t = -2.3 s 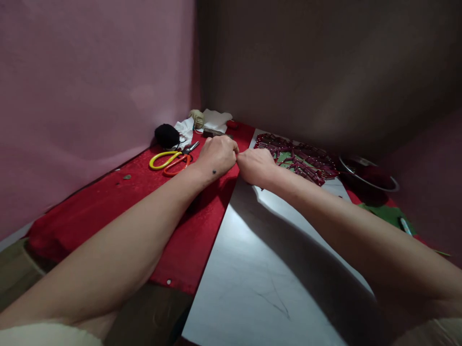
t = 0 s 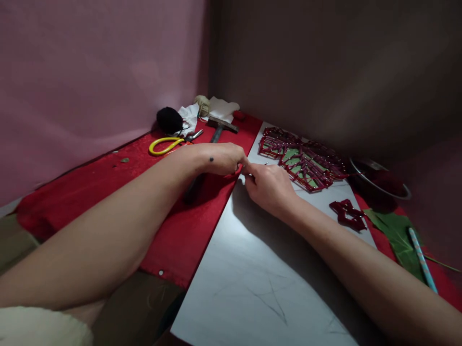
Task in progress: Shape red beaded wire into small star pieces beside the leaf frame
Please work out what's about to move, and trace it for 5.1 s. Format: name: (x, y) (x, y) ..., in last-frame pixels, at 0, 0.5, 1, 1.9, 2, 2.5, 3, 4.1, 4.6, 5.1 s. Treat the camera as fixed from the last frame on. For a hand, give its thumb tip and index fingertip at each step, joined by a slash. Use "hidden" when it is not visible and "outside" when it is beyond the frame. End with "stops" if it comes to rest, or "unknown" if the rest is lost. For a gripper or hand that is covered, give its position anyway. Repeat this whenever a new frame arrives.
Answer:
left hand: (237, 169)/(245, 173) (232, 168)/(249, 170) (239, 170)/(252, 171) (236, 168)/(246, 176) (238, 169)/(243, 176) (242, 174)/(248, 179) (238, 174)/(253, 177) (234, 171)/(254, 177) (233, 172)/(255, 174) (236, 169)/(255, 173)
right hand: (249, 177)/(244, 177) (269, 171)/(259, 169) (265, 176)/(259, 178) (265, 178)/(258, 179) (265, 178)/(257, 178) (266, 176)/(258, 175) (268, 167)/(265, 168) (262, 181)/(258, 182) (263, 177)/(256, 179) (259, 174)/(255, 174)

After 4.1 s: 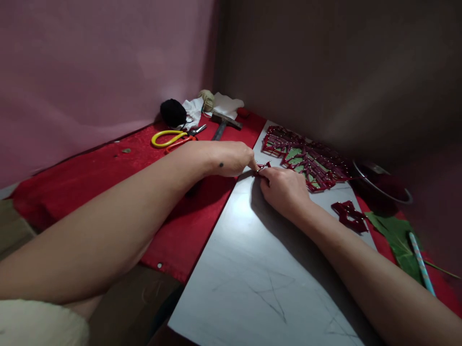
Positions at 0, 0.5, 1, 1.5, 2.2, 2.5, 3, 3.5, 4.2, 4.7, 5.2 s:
red thread strand: (259, 172) (261, 173) (259, 173) (258, 172) (260, 176) (259, 175) (259, 175) (263, 175) (320, 199) stops
left hand: (237, 167)/(257, 174) (236, 168)/(258, 171) (240, 165)/(258, 170) (236, 168)/(259, 168) (234, 167)/(259, 167) (235, 165)/(254, 171) (237, 167)/(257, 173) (236, 170)/(255, 176) (230, 169)/(252, 174) (234, 170)/(254, 176) (241, 172)/(247, 180)

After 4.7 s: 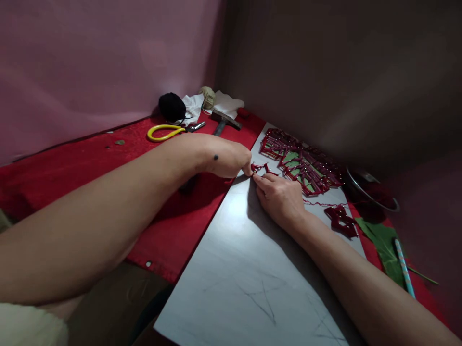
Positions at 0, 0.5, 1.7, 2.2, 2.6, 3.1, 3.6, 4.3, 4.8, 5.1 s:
red thread strand: (315, 203) (315, 202) (311, 201) (310, 201) (312, 201) (316, 202) (331, 203) (332, 204) (329, 199) (326, 205)
left hand: (232, 169)/(251, 177) (238, 172)/(244, 181) (258, 159)/(258, 163) (262, 164)/(258, 168) (264, 167)/(261, 167) (255, 171)/(255, 171) (254, 172)/(253, 175) (262, 172)/(254, 176) (256, 171)/(258, 173) (258, 172)/(256, 172)
right hand: (259, 184)/(253, 181) (259, 183)/(253, 181) (259, 182)/(251, 183) (260, 184)/(251, 186) (261, 183)/(251, 186) (260, 183)/(251, 181) (273, 176)/(266, 175) (276, 174)/(268, 173) (268, 170)/(262, 171) (268, 186)/(262, 184)

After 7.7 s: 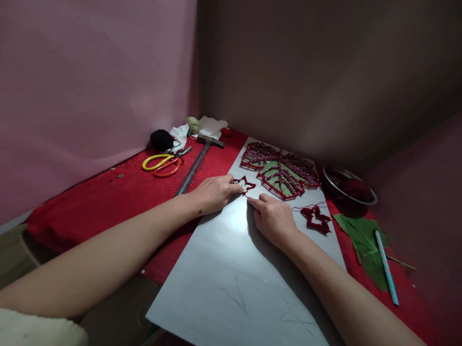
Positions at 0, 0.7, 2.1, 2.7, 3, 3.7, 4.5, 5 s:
dark-handled hammer: (195, 166) (189, 160) (247, 264) (264, 241) (264, 241) (264, 241) (273, 252) (269, 258)
red thread strand: (305, 207) (302, 207) (314, 205) (283, 205) (296, 204) (296, 204) (308, 203) (305, 201)
left hand: (238, 194)/(245, 193) (205, 159)/(199, 164) (274, 274)/(267, 242) (273, 216)/(258, 222) (241, 192)/(232, 200) (241, 203)/(233, 212) (287, 237)/(281, 240) (283, 236)/(282, 237)
right hand: (258, 208)/(249, 204) (265, 213)/(252, 208) (278, 231)/(271, 230) (303, 215)/(291, 209) (373, 170)/(367, 163) (360, 180)/(355, 175) (275, 218)/(265, 214) (267, 223)/(264, 221)

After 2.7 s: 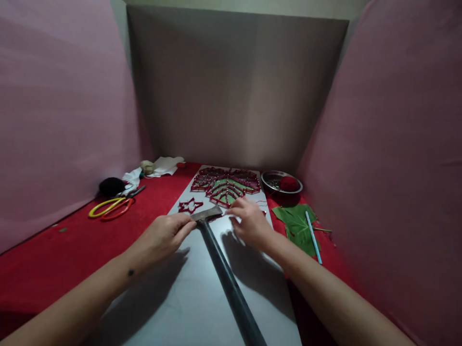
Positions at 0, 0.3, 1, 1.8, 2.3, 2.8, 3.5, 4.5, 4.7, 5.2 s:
dark-handled hammer: (219, 258) (219, 258) (219, 258) (222, 260) (217, 266) (217, 274) (154, 288) (132, 211) stops
red thread strand: (224, 214) (236, 211) (236, 211) (246, 206) (246, 206) (244, 209) (207, 219) (206, 221) (207, 220) (242, 213)
left hand: (196, 222)/(191, 233) (178, 212)/(175, 223) (181, 222)/(178, 233) (215, 237)/(217, 243) (216, 239)/(221, 241) (210, 245)/(217, 245) (154, 238)/(164, 234) (183, 205)/(190, 204) (190, 211)/(193, 213) (192, 211)/(192, 215)
right hand: (231, 216)/(223, 214) (286, 168)/(284, 164) (276, 177)/(276, 175) (215, 227)/(207, 226) (209, 234)/(209, 234) (210, 232)/(211, 240) (213, 229)/(216, 235) (209, 226)/(212, 235) (209, 226)/(212, 235) (197, 213)/(197, 215)

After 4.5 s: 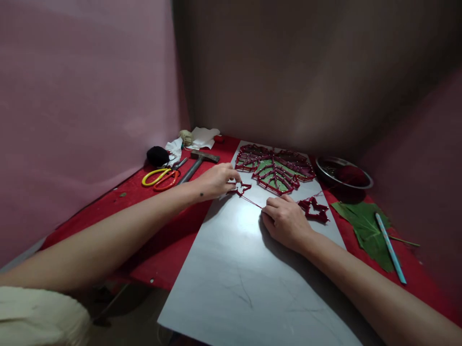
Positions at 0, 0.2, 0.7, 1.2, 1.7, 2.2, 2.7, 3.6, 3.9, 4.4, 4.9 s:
red thread strand: (253, 203) (253, 202) (294, 201) (294, 201) (294, 199) (289, 200) (292, 201) (295, 198) (296, 196) (297, 193) (294, 195)
left hand: (235, 185)/(240, 184) (240, 192)/(242, 194) (241, 191)/(241, 195) (240, 191)/(241, 195) (242, 191)/(241, 194) (237, 190)/(240, 185) (241, 192)/(242, 194) (235, 187)/(240, 186) (242, 192)/(241, 194) (243, 191)/(241, 194) (238, 190)/(239, 186)
right hand: (266, 212)/(267, 221) (266, 213)/(266, 221) (249, 195)/(247, 197) (252, 195)/(249, 195) (250, 188)/(250, 190) (243, 198)/(244, 199) (250, 201)/(245, 198) (251, 202)/(242, 197) (252, 199)/(244, 197) (253, 182)/(250, 184) (249, 193)/(244, 193)

